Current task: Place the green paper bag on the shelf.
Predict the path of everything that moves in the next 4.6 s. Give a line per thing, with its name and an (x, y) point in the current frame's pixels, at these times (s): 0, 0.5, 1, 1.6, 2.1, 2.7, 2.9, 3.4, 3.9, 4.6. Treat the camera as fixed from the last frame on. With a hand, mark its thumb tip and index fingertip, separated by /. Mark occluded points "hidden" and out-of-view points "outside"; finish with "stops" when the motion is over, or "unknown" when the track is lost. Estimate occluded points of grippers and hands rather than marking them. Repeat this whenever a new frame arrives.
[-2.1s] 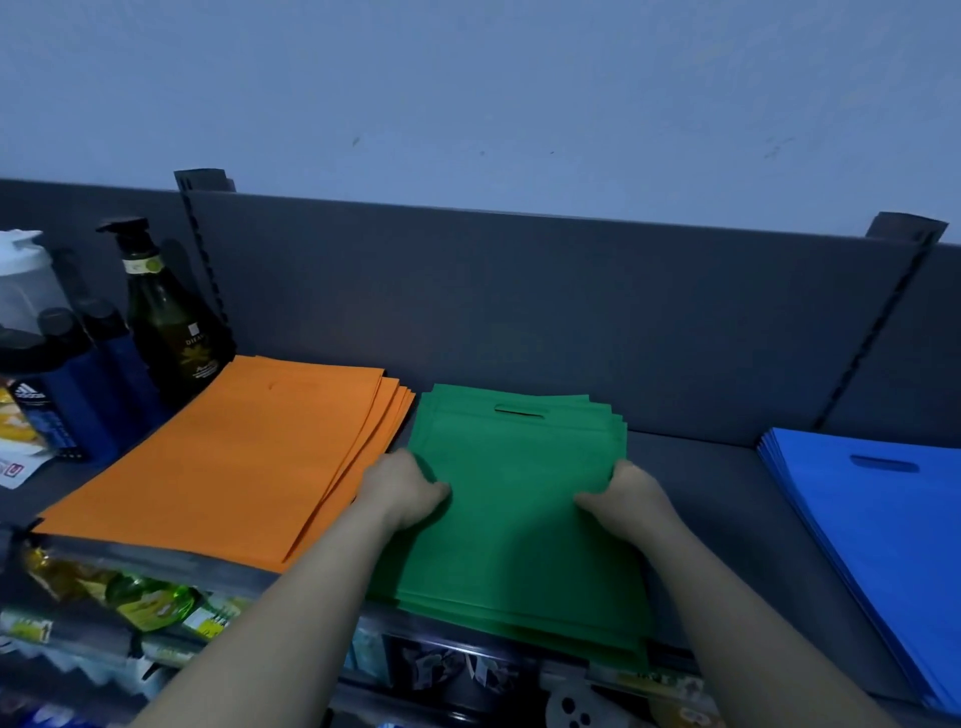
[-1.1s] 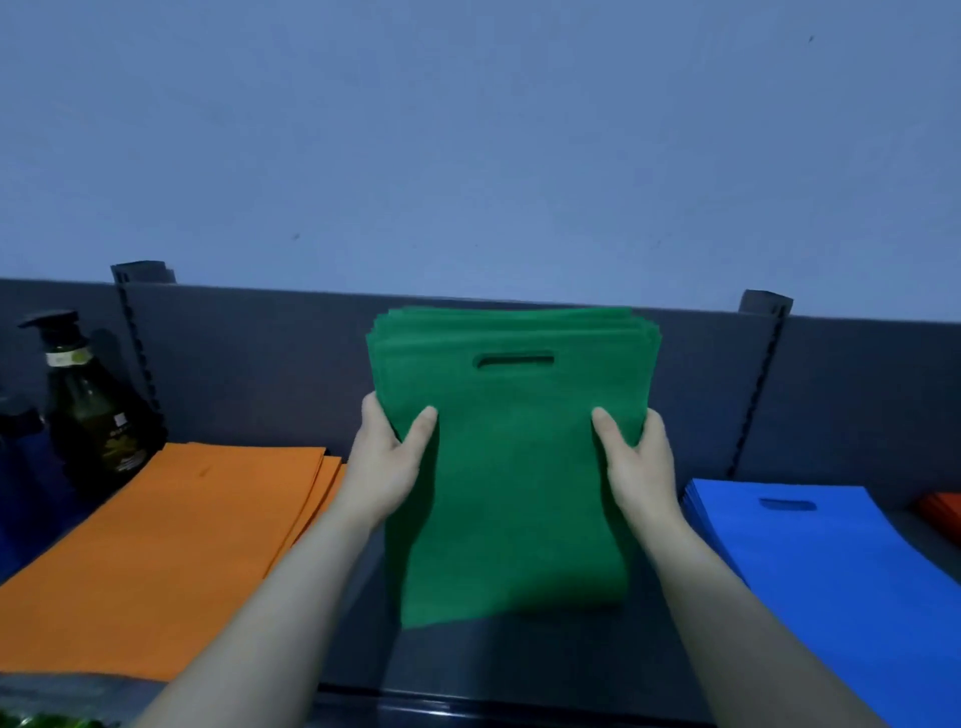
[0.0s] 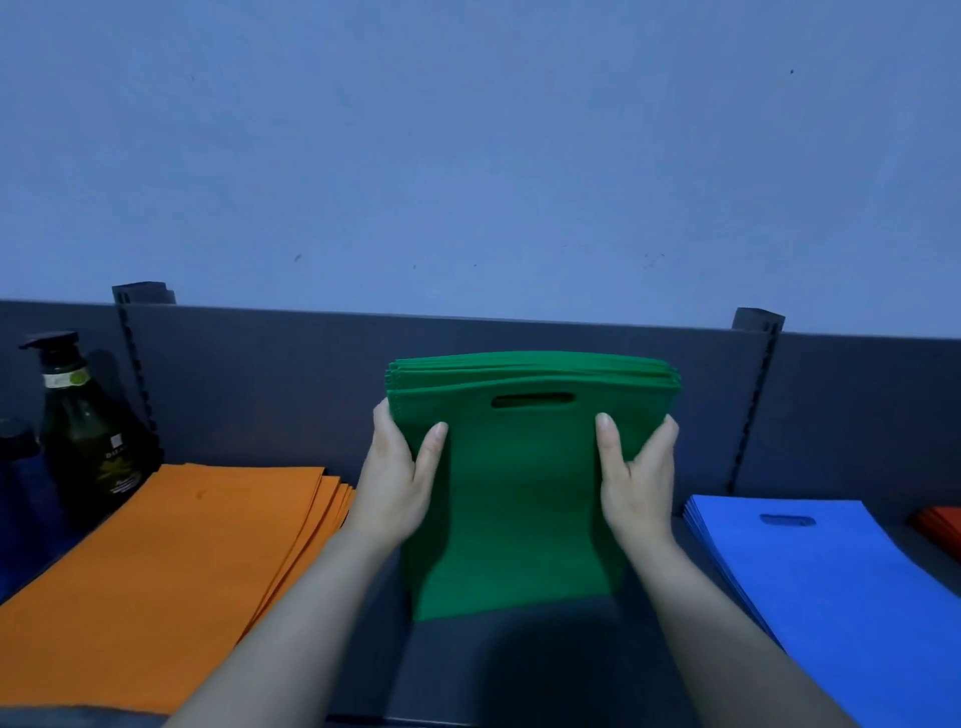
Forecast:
stack of green bags: (522, 488) (530, 493) (527, 503) (530, 499) (523, 484) (519, 483) (516, 481) (510, 521) (511, 600) (511, 609)
left hand: (439, 423)/(416, 399) (448, 419)/(419, 389) (450, 421)/(386, 354) (461, 410)/(427, 341) (429, 428)/(367, 346) (420, 422)/(411, 383) (416, 411)/(407, 371) (420, 415)/(425, 406) (425, 502)/(429, 502) (418, 533)/(404, 527)
right hand: (601, 410)/(642, 405) (609, 415)/(658, 398) (600, 428)/(645, 423) (607, 423)/(651, 412) (599, 420)/(642, 412) (605, 422)/(635, 404) (607, 427)/(631, 394) (592, 429)/(595, 417) (577, 508)/(579, 509) (592, 529)/(598, 537)

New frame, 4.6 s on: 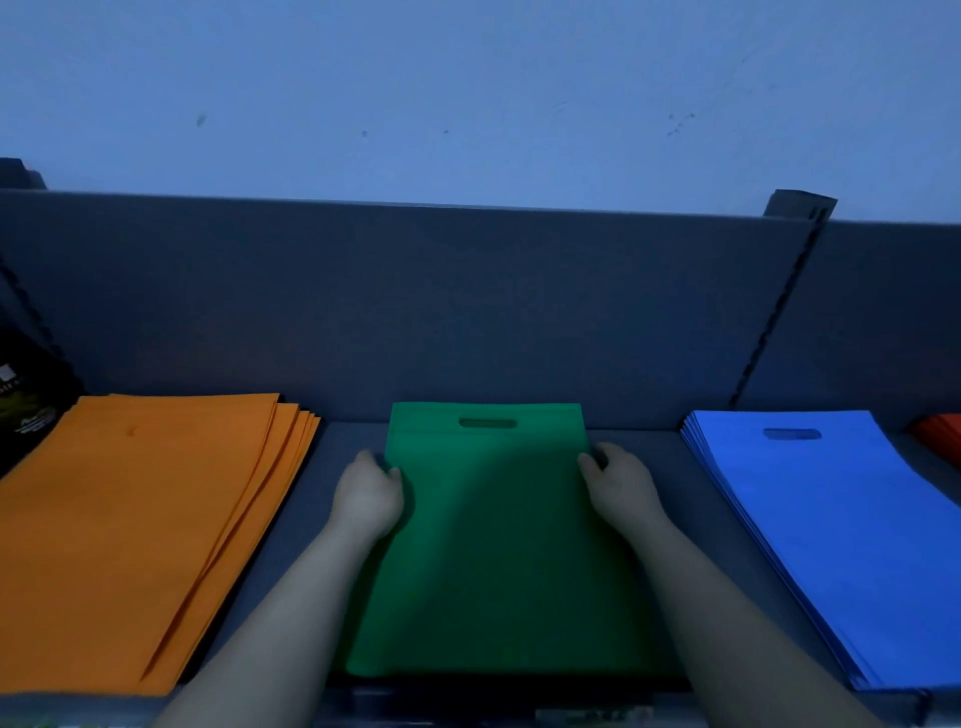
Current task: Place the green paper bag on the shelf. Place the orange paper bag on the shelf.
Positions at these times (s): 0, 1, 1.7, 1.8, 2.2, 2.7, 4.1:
stack of green bags: (497, 528) (493, 516) (523, 513) stops
stack of orange bags: (113, 525) (113, 525) (113, 525) (113, 525) (121, 533) (119, 527) (4, 438)
left hand: (392, 465)/(377, 457) (385, 517)/(368, 486) (89, 495)/(98, 468) (33, 502)/(43, 482) (44, 507)/(23, 486) (58, 474)/(49, 458) outside
right hand: (586, 453)/(591, 458) (584, 511)/(582, 489) (289, 466)/(315, 415) (248, 478)/(277, 440) (217, 502)/(243, 510) (203, 463)/(246, 465) (152, 363)/(256, 330)

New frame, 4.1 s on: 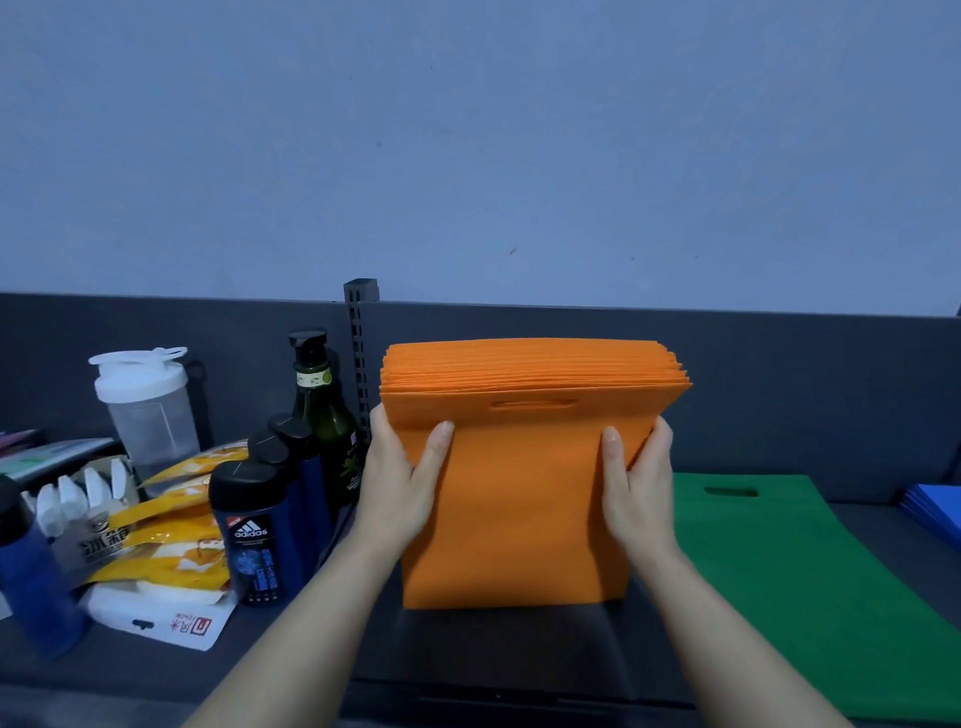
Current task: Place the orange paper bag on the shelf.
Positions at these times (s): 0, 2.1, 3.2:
stack of orange bags: (521, 480) (502, 572) (499, 575)
left hand: (444, 421)/(415, 390) (418, 530)/(398, 532) (390, 627)/(405, 621)
right hand: (614, 427)/(638, 405) (599, 546)/(605, 560) (608, 612)/(603, 582)

